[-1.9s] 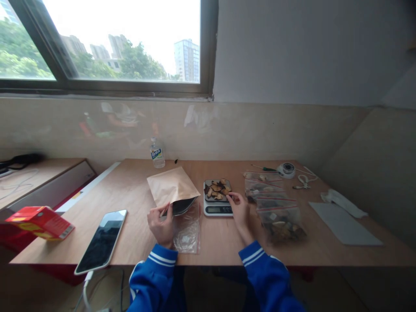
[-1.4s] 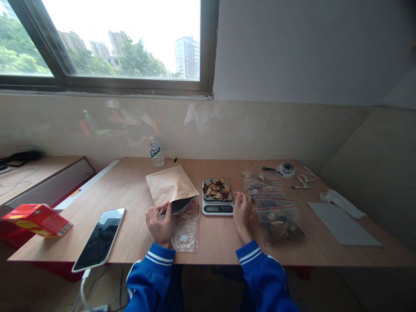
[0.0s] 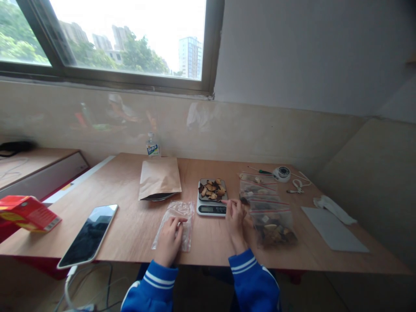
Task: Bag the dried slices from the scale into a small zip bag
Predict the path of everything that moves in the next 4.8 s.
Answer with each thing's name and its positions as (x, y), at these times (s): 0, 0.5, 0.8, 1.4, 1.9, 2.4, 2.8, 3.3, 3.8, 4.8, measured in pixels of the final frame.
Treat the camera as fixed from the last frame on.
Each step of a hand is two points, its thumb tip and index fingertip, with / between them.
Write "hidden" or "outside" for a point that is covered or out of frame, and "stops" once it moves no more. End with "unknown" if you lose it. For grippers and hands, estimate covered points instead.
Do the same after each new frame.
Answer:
small clear zip bag: (176, 222) (176, 224) (174, 224) (193, 234) (182, 229) (172, 220) (183, 220) (191, 218) (187, 219) (178, 222)
left hand: (182, 224)/(186, 223) (185, 227)/(187, 225) (186, 228)/(186, 229) (194, 232)/(195, 229) (173, 221)/(176, 220) (162, 215)/(167, 219) (174, 214)/(178, 218) (181, 212)/(185, 215) unknown
right hand: (230, 203)/(223, 203) (230, 204)/(223, 207) (217, 216)/(211, 220) (200, 231)/(199, 230) (221, 210)/(223, 197) (221, 193)/(220, 189) (227, 187)/(228, 184) (198, 201)/(199, 188) (231, 203)/(227, 199) (208, 193)/(207, 187)

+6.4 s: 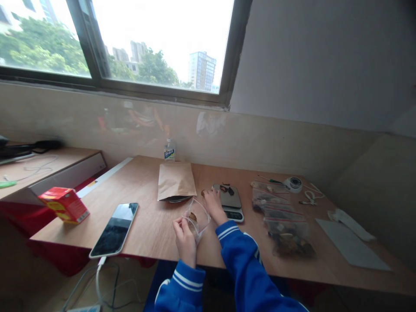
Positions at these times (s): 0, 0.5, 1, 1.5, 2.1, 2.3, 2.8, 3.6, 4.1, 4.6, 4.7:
small clear zip bag: (198, 222) (196, 220) (192, 219) (190, 218) (189, 221) (191, 220) (201, 226) (222, 236) (222, 247) (228, 240) (228, 240)
bunch of dried slices: (193, 218) (192, 216) (190, 218) (189, 219) (188, 219) (189, 219) (200, 226) (221, 241) (221, 254) (228, 243) (228, 244)
right hand: (206, 196)/(202, 195) (208, 191)/(202, 189) (227, 191)/(223, 186) (199, 197)/(195, 191) (222, 182)/(221, 180) (221, 177)/(220, 175) (207, 208)/(205, 204) (245, 231)/(238, 229) (248, 238)/(241, 236) (252, 237)/(247, 233) (252, 238)/(247, 233)

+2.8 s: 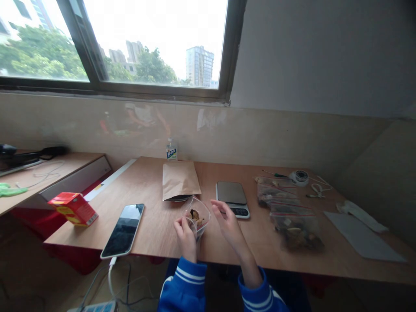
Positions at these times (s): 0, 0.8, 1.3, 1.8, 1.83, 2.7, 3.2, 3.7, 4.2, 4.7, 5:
small clear zip bag: (208, 224) (229, 234) (229, 244) (235, 237) (235, 237) (235, 239) (231, 239) (231, 242) stops
bunch of dried slices: (206, 224) (229, 238) (228, 251) (235, 240) (235, 241) (235, 241) (231, 243) (230, 245) (231, 245) stops
right hand: (213, 207)/(210, 202) (253, 227)/(245, 226) (255, 234)/(248, 233) (259, 234)/(254, 229) (260, 234)/(254, 229) (265, 235)/(259, 232) (253, 230)/(249, 227) (252, 232)/(249, 230) (254, 232)/(249, 226) (255, 234)/(252, 232) (254, 233)/(252, 229)

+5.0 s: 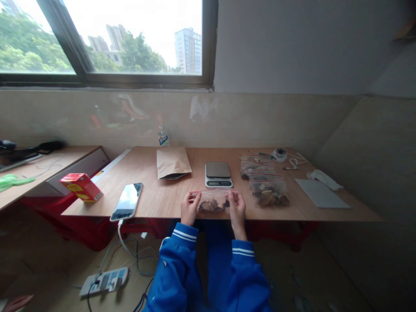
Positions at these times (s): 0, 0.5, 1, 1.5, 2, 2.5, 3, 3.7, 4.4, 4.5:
left hand: (202, 193)/(200, 194) (201, 193)/(199, 194) (205, 196)/(203, 195) (204, 196)/(202, 195) (204, 196)/(202, 196) (208, 200)/(208, 198) (208, 199)/(207, 198) (210, 199)/(209, 199) (212, 199)/(213, 198) (209, 199)/(209, 199)
right hand: (230, 192)/(230, 192) (225, 193)/(223, 193) (226, 194)/(225, 194) (223, 196)/(222, 195) (223, 196)/(223, 196) (225, 198)/(222, 193) (221, 198)/(221, 198) (224, 196)/(230, 182) (217, 196)/(215, 200) (213, 197)/(212, 195)

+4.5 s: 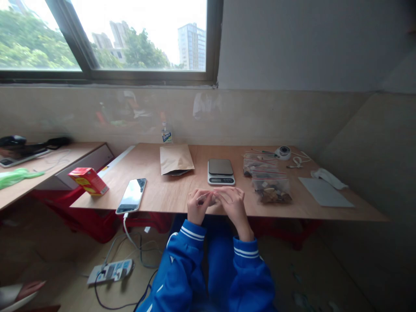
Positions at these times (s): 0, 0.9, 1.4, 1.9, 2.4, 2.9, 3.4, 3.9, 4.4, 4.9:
small clear zip bag: (214, 198) (207, 200) (212, 202) (215, 206) (242, 197) (262, 191) (258, 184) stops
bunch of dried slices: (214, 202) (206, 202) (211, 206) (214, 210) (240, 202) (257, 197) (255, 189) stops
left hand: (211, 195)/(211, 194) (199, 192)/(203, 196) (203, 195)/(210, 199) (199, 193)/(206, 201) (203, 196)/(201, 191) (201, 194)/(199, 192) (200, 190)/(198, 188) (223, 202)/(235, 203) (235, 212)/(232, 204) (190, 198)/(191, 196)
right hand: (215, 193)/(215, 191) (210, 195)/(208, 188) (214, 191)/(210, 195) (225, 192)/(223, 197) unknown

